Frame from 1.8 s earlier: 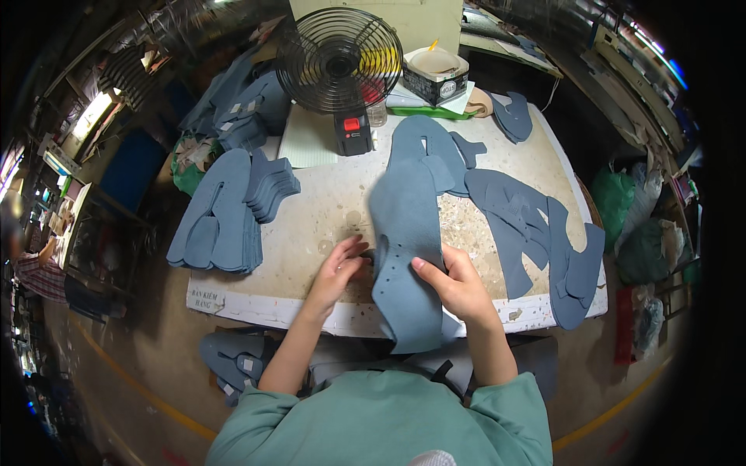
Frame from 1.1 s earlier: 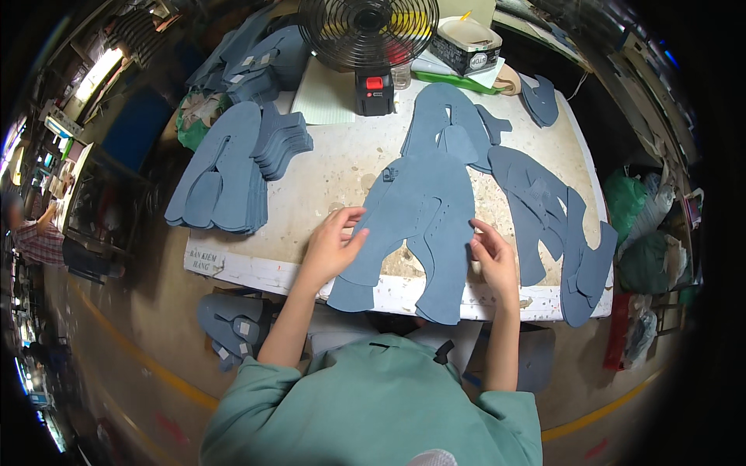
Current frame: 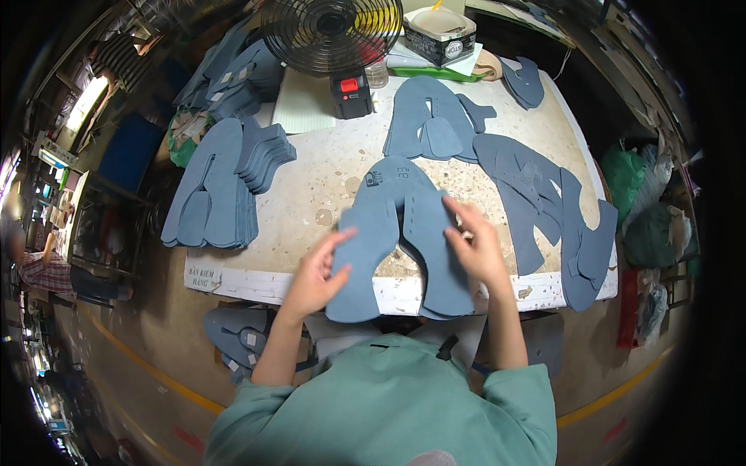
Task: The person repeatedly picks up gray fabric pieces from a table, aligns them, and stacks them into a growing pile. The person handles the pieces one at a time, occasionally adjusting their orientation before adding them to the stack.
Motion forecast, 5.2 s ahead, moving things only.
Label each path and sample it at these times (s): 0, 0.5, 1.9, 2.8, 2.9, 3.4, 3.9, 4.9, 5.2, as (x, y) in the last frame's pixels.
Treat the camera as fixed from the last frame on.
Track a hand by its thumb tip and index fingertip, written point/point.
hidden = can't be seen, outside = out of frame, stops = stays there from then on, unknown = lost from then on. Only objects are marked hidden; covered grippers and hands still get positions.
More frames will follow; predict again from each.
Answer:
gray U-shaped shoe upper piece: (400, 227) (397, 218) (364, 179) (215, 175) (218, 171) (215, 183) (209, 179) stops
gray U-shaped shoe upper piece: (585, 247) (585, 247) (585, 247) (585, 247) (585, 247) (585, 247) (585, 247) (578, 235) (526, 239)
left hand: (347, 272)/(355, 235) (346, 259)/(353, 230) (343, 148)/(341, 132) (204, 133)/(197, 127) (215, 130)/(212, 126) (224, 129)/(219, 116) (455, 325)/(462, 316) (451, 323)/(456, 317) (438, 274)/(441, 249)
right hand: (450, 232)/(445, 197) (448, 240)/(443, 211) (486, 223)/(482, 221) (477, 226)/(474, 225) (476, 226)/(474, 226) (474, 227)/(473, 227) (556, 271)/(560, 261) (561, 273)/(576, 261) (465, 271)/(477, 230)

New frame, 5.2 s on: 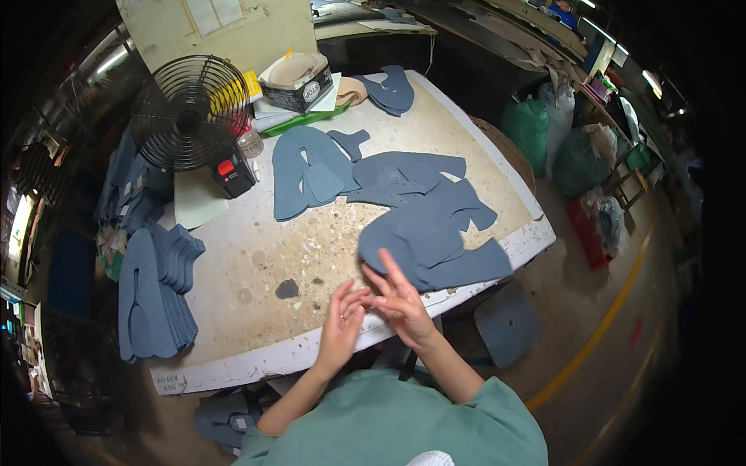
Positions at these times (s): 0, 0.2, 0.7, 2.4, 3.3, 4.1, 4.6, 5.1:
gray U-shaped shoe upper piece: (425, 242) (399, 255) (392, 245) (299, 278) (318, 241) (288, 290) stops
gray U-shaped shoe upper piece: hidden hidden (375, 250) hidden (255, 321) stops
small perforated Y-shaped gray piece: hidden hidden hidden (255, 290) (247, 283) (243, 275) (245, 266) (309, 302)
small gray shoe tongue pieces: hidden hidden hidden (229, 238) (229, 238) (222, 239) (178, 237) (268, 258)
left hand: (360, 307)/(356, 284) (342, 289)/(355, 279) (393, 263)/(381, 254) (250, 278)/(248, 266) (247, 242)/(225, 228) (242, 253)/(224, 247) (228, 230)/(227, 222) (290, 253)/(292, 249)
right hand: (379, 297)/(382, 253) (406, 278)/(386, 275) (403, 273)/(404, 245) (316, 235)/(318, 226) (390, 167)/(380, 154) (365, 206)/(356, 192) (368, 201)/(360, 192) (316, 306)/(294, 287)

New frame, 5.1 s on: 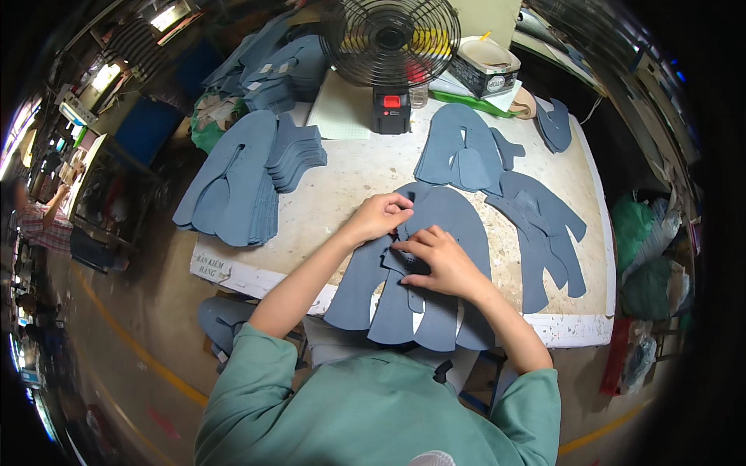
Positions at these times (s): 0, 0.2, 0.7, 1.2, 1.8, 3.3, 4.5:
small perforated Y-shaped gray piece: (402, 268) (405, 254) (404, 188) (424, 214) (301, 130) hidden hidden
small perforated Y-shaped gray piece: (408, 277) (411, 263) (465, 209) (443, 212) (306, 122) (299, 142) (299, 142)
small gray shoe tongue pieces: (434, 214) (442, 228) (442, 228) (442, 228) (442, 228) (434, 246) (431, 245)
left hand: (409, 213)/(410, 211) (420, 213)/(424, 213) (394, 181)/(397, 163) (422, 223)/(426, 196) (296, 121)/(292, 103) (399, 257)/(407, 237) (417, 213)/(416, 216)
right hand: (410, 276)/(402, 247) (402, 280)/(400, 261) (491, 198)/(489, 193) (465, 207)/(465, 201) (476, 207)/(473, 200) (448, 269)/(434, 242) (435, 233)/(430, 216)

